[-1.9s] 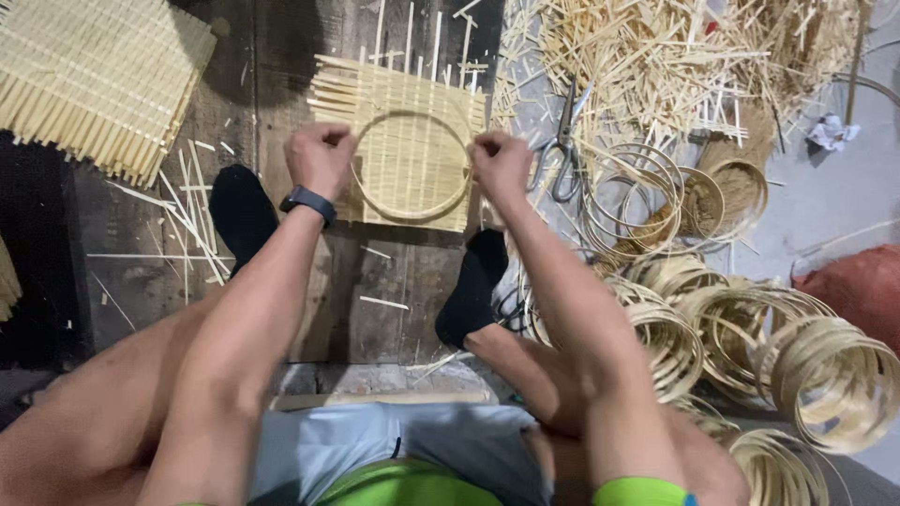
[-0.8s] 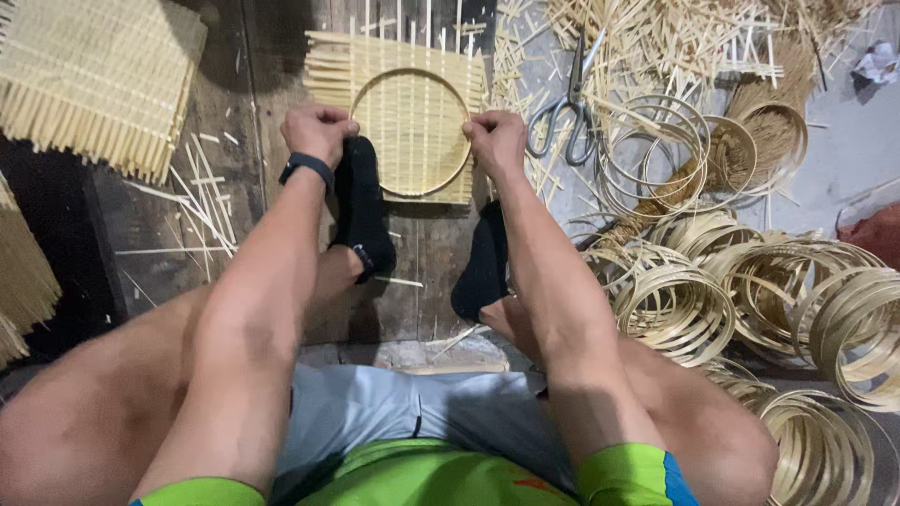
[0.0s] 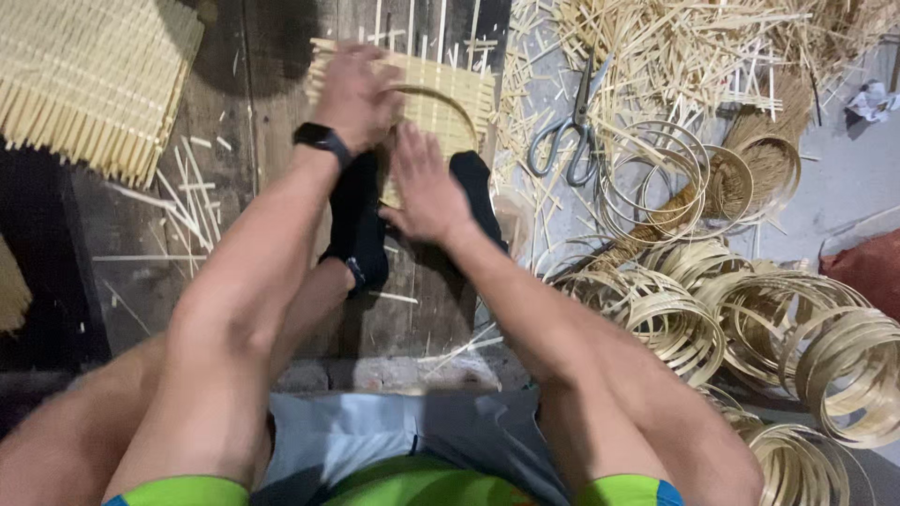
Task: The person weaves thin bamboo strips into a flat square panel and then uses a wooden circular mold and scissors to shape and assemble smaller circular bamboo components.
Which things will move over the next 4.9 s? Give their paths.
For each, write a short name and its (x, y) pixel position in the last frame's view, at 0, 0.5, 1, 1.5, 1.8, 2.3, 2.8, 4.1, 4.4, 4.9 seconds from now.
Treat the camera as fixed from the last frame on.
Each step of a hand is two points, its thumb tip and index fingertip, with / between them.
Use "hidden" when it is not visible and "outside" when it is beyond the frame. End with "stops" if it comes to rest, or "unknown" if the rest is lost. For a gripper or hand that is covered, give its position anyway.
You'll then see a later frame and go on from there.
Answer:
woven bamboo panel: (411, 124) (420, 135) (419, 159) (426, 133) (401, 138) (404, 136) (417, 134) (432, 149) (435, 142) (443, 145)
thin bamboo ring: (416, 146) (421, 150) (419, 156) (426, 133) (419, 137) (410, 143) (419, 146) (430, 165) (434, 163) (438, 161)
round wooden mold: hidden hidden hidden (425, 138) (414, 140) (411, 141) (421, 143) (432, 164) stops
large gray-handled scissors: (577, 121) (577, 121) (577, 121) (577, 121) (577, 121) (561, 128) (555, 171) (501, 156) (497, 147) (500, 144)
left hand: (398, 106)/(394, 83) (421, 86)/(420, 84) (417, 83)/(406, 95) (445, 108)/(426, 65) (390, 200)/(405, 187) (445, 157)/(420, 90) (442, 191)/(448, 116) (439, 209)/(464, 142) (459, 192)/(452, 126) (443, 207)/(460, 140)
right hand: (388, 196)/(406, 133) (398, 193)/(392, 145) (440, 91)/(437, 96) (620, 89)/(616, 92) (574, 183)/(576, 178) (536, 172)/(563, 161) (535, 189)/(543, 197) (510, 172)/(532, 156) (508, 170)/(535, 149) (513, 167)/(536, 141)

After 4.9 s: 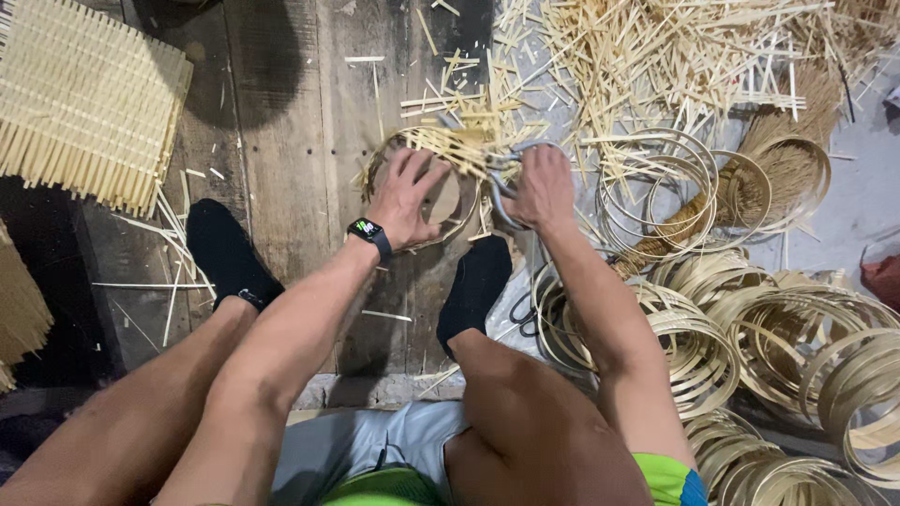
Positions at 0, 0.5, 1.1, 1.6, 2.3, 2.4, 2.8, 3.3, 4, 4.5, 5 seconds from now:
large gray-handled scissors: (494, 164) (494, 160) (500, 168) (502, 167) (498, 161) (497, 158) (492, 158) (493, 166) (530, 152) (561, 200) (559, 141)
left hand: (433, 232)/(445, 166) (451, 217)/(418, 151) (426, 235)/(441, 161) (432, 231)/(451, 166) (446, 219)/(452, 152) (444, 223)/(456, 156) (449, 220)/(458, 156) (450, 221)/(461, 164) (434, 238)/(463, 182) (447, 199)/(417, 145) (420, 140)/(405, 123)
right hand: (508, 187)/(530, 161) (508, 187)/(533, 163) (518, 182)/(541, 166) (516, 192)/(540, 165) (508, 185)/(536, 161) (506, 186)/(534, 161) (508, 186)/(533, 161) (510, 190)/(532, 164) (524, 175)/(543, 168) (562, 201)/(576, 204) (544, 170)/(565, 160)

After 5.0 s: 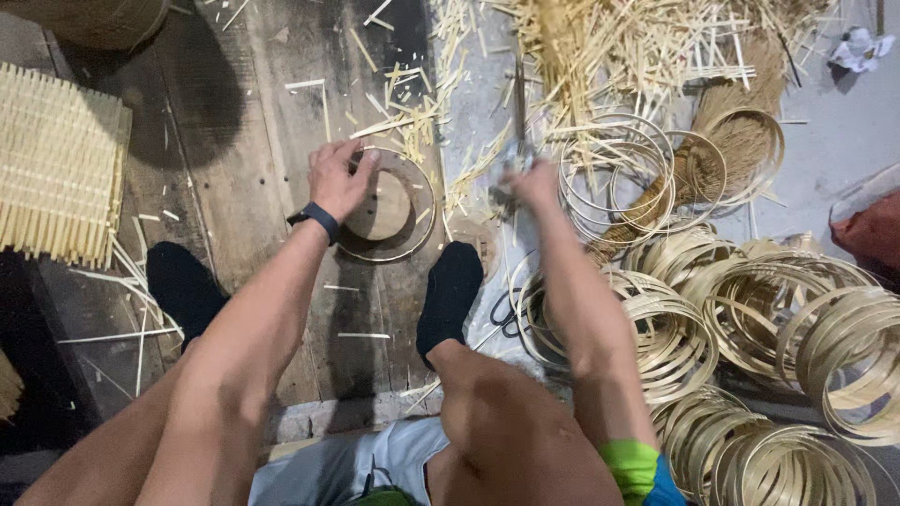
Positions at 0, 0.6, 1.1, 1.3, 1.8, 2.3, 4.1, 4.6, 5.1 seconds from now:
thin bamboo ring: (380, 205) (397, 219) (395, 215) (394, 213) (394, 199) (382, 198) hidden hidden hidden
round wooden mold: (380, 205) (395, 217) (395, 217) (394, 213) (392, 197) (383, 196) (410, 198) stops
left hand: (378, 160)/(362, 146) (405, 161)/(393, 160) (352, 176)/(348, 173) (344, 209)/(341, 208) (350, 215)/(352, 210) (363, 230)/(363, 232) unknown
right hand: (510, 174)/(530, 160) (442, 199)/(448, 199) (445, 205)/(453, 205) (443, 210)/(447, 213) (442, 213)/(444, 220) (425, 217)/(431, 223) (455, 210)/(444, 217) (462, 203)/(440, 197) (447, 210)/(443, 208)

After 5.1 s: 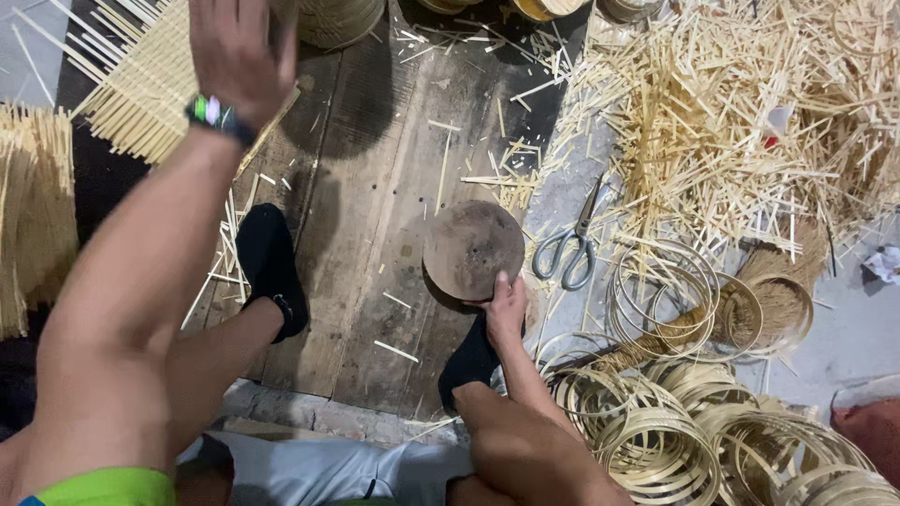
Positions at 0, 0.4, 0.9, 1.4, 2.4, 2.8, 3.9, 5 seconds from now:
round wooden mold: (472, 252) (451, 225) (451, 225) hidden hidden hidden hidden hidden
woven bamboo panel: (180, 82) (186, 87) (181, 76) (439, 220) (446, 220) stops
thin bamboo ring: hidden hidden hidden hidden hidden hidden (735, 292) (485, 288)
left hand: (286, 58)/(263, 17) (233, 158)/(204, 142) (193, 134)/(183, 139) (401, 285)/(414, 261) (395, 221)/(385, 207) (403, 229)/(386, 176) (526, 262)/(540, 224) (499, 203)/(507, 237)
right hand: (505, 272)/(497, 267) (453, 281)/(441, 285) (463, 287)/(450, 288) (525, 252)/(498, 248) (490, 255)/(494, 256) (488, 257)/(494, 253) (728, 284)/(728, 279) (541, 275)/(554, 256)

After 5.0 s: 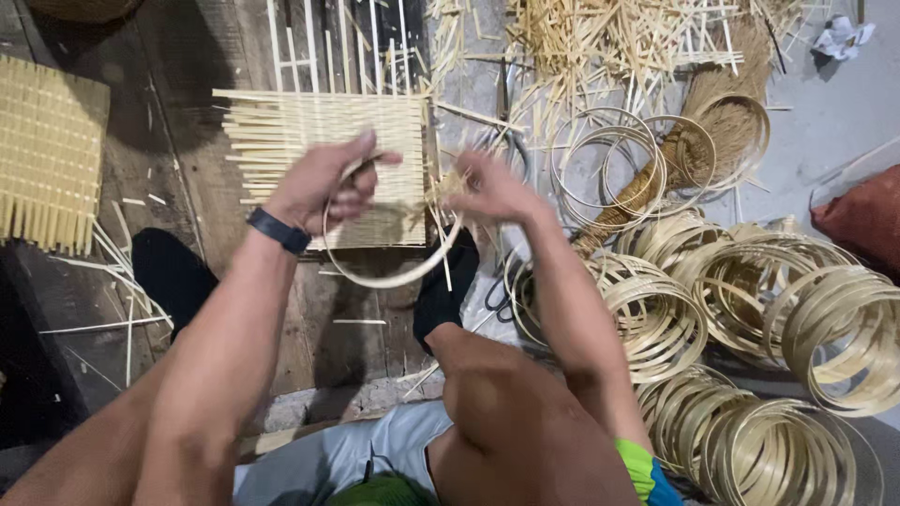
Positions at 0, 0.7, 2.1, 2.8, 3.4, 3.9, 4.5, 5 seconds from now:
thin bamboo ring: (392, 222) (365, 191) (344, 158) (343, 158) (347, 163) (351, 161) (351, 178) (353, 169)
left hand: (356, 123)/(388, 159) (283, 134)/(320, 161) (270, 155)/(266, 150) (284, 169)/(273, 160) (289, 172)/(277, 163) (290, 170)/(279, 163) (340, 116)/(341, 110) (337, 106)/(337, 107)
right hand: (453, 186)/(462, 159) (541, 163)/(538, 151) (413, 149)/(422, 146) (403, 146)/(413, 137) (407, 152)/(416, 145) (405, 150)/(412, 142) (328, 235)/(318, 186) (357, 106)/(355, 104)

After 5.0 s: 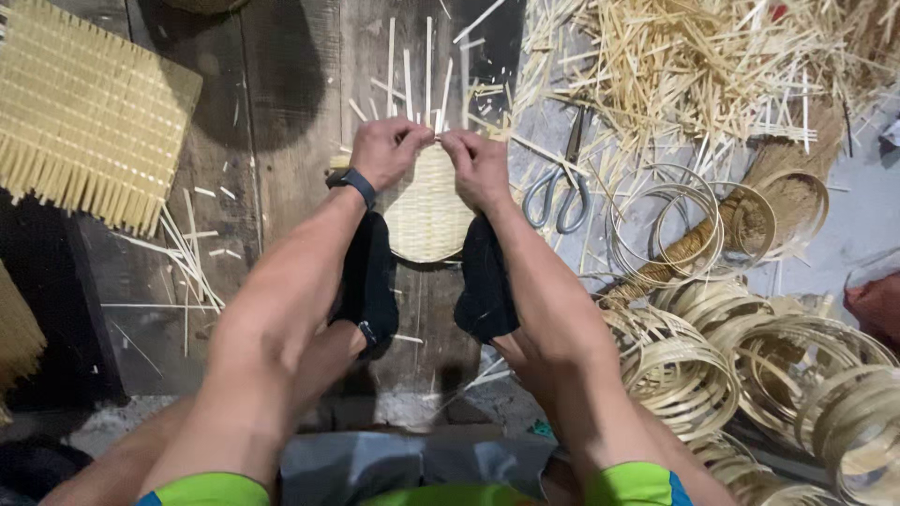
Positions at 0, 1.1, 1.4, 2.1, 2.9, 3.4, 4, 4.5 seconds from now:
round wooden mold: hidden (414, 205) (408, 198) (424, 210) (441, 217) (435, 220) (425, 214) (429, 216)
large gray-handled scissors: (568, 166) (568, 166) (561, 170) (576, 241) (513, 216) (515, 208) stops
woven bamboo panel: (429, 201) (414, 208) (406, 201) (427, 208) (441, 213) (438, 214) (428, 203) (432, 206)
thin bamboo ring: (429, 198) (414, 208) (408, 201) (424, 211) (441, 217) (435, 220) (425, 214) (429, 216)
left hand: (425, 136)/(423, 136) (385, 229)/(390, 221) (458, 215)/(407, 157) (455, 251)/(455, 182) (455, 255)/(466, 196) (436, 262)/(469, 205) (448, 250)/(437, 194) (439, 252)/(457, 199)
right hand: (447, 141)/(444, 137) (529, 217)/(558, 204) (526, 218)/(560, 203) (525, 248)/(528, 251) (512, 224)/(541, 211) (518, 225)/(543, 202) (526, 214)/(535, 196) (521, 212)/(537, 199)

